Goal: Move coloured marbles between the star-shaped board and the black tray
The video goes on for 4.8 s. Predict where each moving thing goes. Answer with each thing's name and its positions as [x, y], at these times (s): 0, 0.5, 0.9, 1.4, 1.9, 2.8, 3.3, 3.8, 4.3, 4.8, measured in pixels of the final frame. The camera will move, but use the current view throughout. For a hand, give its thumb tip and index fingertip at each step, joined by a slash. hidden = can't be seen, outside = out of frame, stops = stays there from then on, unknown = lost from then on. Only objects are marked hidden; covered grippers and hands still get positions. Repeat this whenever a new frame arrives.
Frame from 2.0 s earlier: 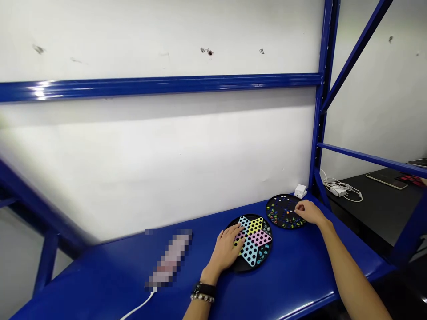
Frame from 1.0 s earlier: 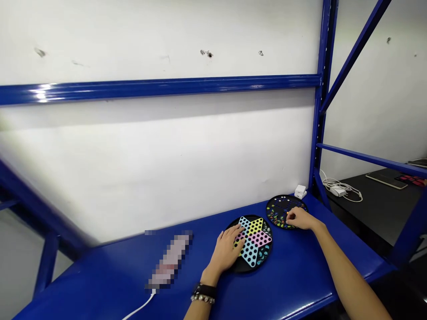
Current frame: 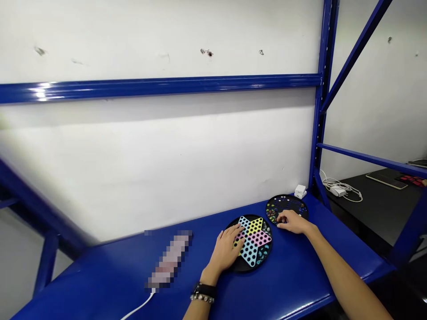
handful of blue marbles: hidden hidden hidden hidden [275, 215] [287, 211] [284, 207] hidden hidden hidden
right hand: [278, 225]/[277, 223] [274, 223]/[274, 223] [275, 222]/[272, 221] [274, 222]/[271, 222] [274, 215]/[274, 219] [284, 197]/[283, 205] [282, 197]/[283, 207] [236, 260]/[238, 263] [233, 282]/[235, 268] [230, 293]/[228, 273]

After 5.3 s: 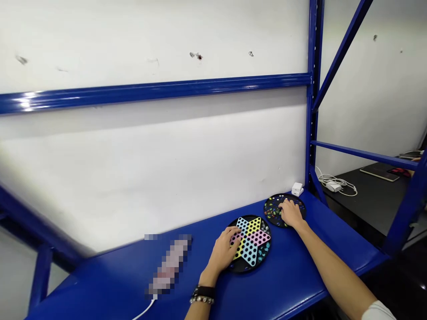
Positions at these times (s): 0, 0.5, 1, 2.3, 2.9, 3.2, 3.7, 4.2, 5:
right hand: [283, 210]/[279, 208] [275, 210]/[272, 207] [285, 200]/[281, 197] [277, 213]/[274, 212] [279, 212]/[278, 211] [264, 220]/[262, 218] [238, 265]/[238, 262] [275, 223]/[276, 222] [271, 209]/[268, 209]

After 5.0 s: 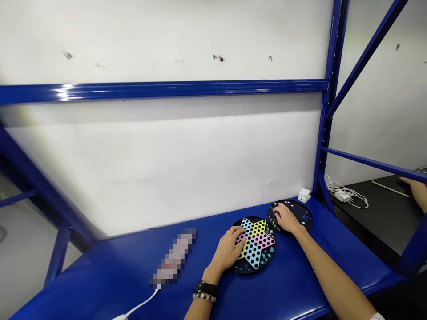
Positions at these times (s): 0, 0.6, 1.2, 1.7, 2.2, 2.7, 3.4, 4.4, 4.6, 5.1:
green glass marble: hidden hidden hidden hidden hidden hidden hidden [297, 255] [297, 255] [275, 239]
left hand: [244, 238]/[247, 232] [244, 239]/[247, 233] [244, 238]/[247, 232] [239, 236]/[245, 233] [240, 239]/[246, 233] [240, 239]/[246, 234] [242, 237]/[246, 232] [242, 238]/[246, 233] [243, 235]/[248, 230] [301, 281]/[305, 281]
right hand: [276, 213]/[272, 213] [271, 213]/[268, 211] [270, 209]/[268, 208] [240, 261]/[242, 260] [236, 270]/[236, 266] [233, 268]/[235, 267] [278, 222]/[285, 232] [284, 235]/[284, 233] [282, 229]/[281, 228] [291, 215]/[295, 220]

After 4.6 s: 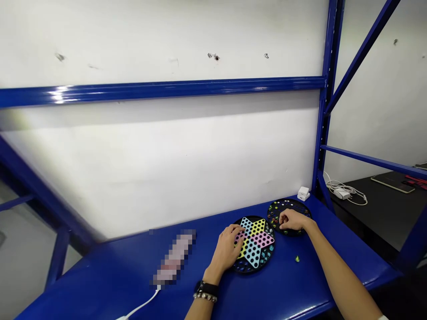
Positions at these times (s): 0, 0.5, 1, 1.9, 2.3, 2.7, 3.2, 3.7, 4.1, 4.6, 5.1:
green glass marble: [298, 259] [275, 240] [256, 225] hidden hidden hidden hidden hidden hidden hidden hidden
left hand: [243, 234]/[248, 230] [301, 280]/[305, 280] [257, 226]/[259, 225] [259, 232]/[261, 226] [259, 234]/[262, 228] [257, 233]/[264, 229] [258, 235]/[263, 231] [258, 235]/[265, 231] [258, 235]/[266, 231] [260, 237]/[265, 232] [261, 238]/[266, 233]
right hand: [282, 228]/[282, 226] [291, 214]/[295, 219] [297, 235]/[299, 232] [260, 214]/[260, 228] [275, 214]/[272, 219] [273, 225]/[270, 223] [274, 226]/[271, 219] [274, 225]/[270, 220] [275, 225]/[270, 223] [276, 221]/[274, 218] [275, 224]/[274, 226]

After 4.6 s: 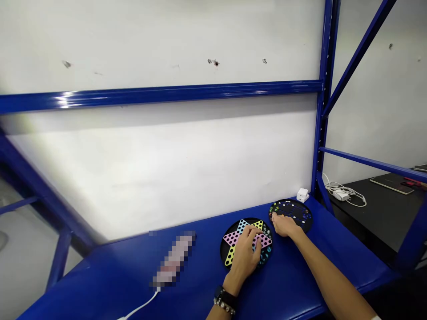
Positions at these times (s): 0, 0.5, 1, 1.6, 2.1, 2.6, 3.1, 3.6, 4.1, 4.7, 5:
handful of green marbles: [273, 218] [272, 222] [285, 211] hidden hidden hidden hidden [253, 220] hidden hidden hidden
left hand: [259, 238]/[264, 234] [259, 239]/[264, 235] [260, 239]/[265, 236] [261, 241]/[266, 237] [261, 241]/[266, 238] [261, 243]/[266, 239] [261, 243]/[266, 240] [262, 245]/[267, 240] stops
right hand: [275, 222]/[273, 220] [274, 226]/[273, 228] [283, 201]/[280, 205] [275, 211]/[276, 209] [277, 214]/[277, 215] [273, 206]/[274, 205] [271, 207]/[272, 207] [252, 221]/[254, 221] [251, 220]/[252, 221] [247, 218]/[246, 220] [247, 219]/[247, 223]

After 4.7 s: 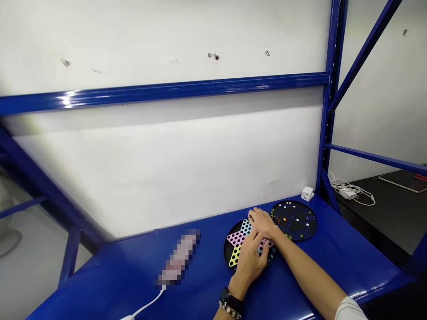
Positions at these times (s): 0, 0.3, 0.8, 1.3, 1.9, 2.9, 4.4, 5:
left hand: [267, 241]/[271, 242] [267, 241]/[270, 242] [267, 241]/[271, 242] [267, 241]/[271, 242] [242, 222]/[245, 222] [244, 233]/[248, 232] [244, 233]/[248, 232] [234, 230]/[240, 229]
right hand: [250, 216]/[250, 218] [250, 217]/[251, 221] [251, 215]/[251, 216] [243, 217]/[245, 219] [276, 216]/[277, 214] [272, 218]/[273, 218] [263, 209]/[268, 221] [235, 235]/[231, 232]

